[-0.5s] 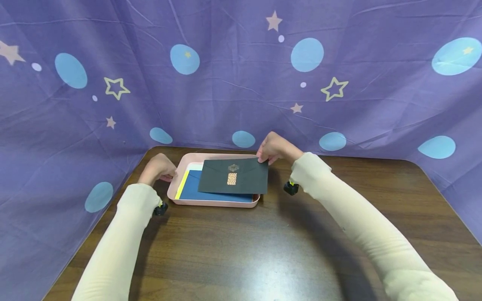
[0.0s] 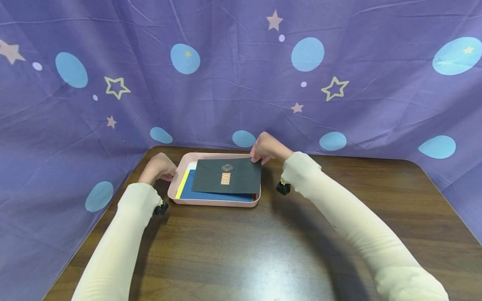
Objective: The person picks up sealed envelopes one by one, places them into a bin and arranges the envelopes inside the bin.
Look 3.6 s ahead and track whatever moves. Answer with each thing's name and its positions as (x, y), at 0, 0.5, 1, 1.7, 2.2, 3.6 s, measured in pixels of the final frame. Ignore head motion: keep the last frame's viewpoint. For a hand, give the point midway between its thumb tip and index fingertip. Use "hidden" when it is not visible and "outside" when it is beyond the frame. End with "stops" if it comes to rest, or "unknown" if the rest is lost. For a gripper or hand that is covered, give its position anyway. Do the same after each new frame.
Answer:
dark green envelope with gold emblem: (227, 176) (221, 177) (220, 178) (219, 181) stops
right hand: (247, 160) (241, 160) (239, 161) (239, 164) (238, 165) (236, 167)

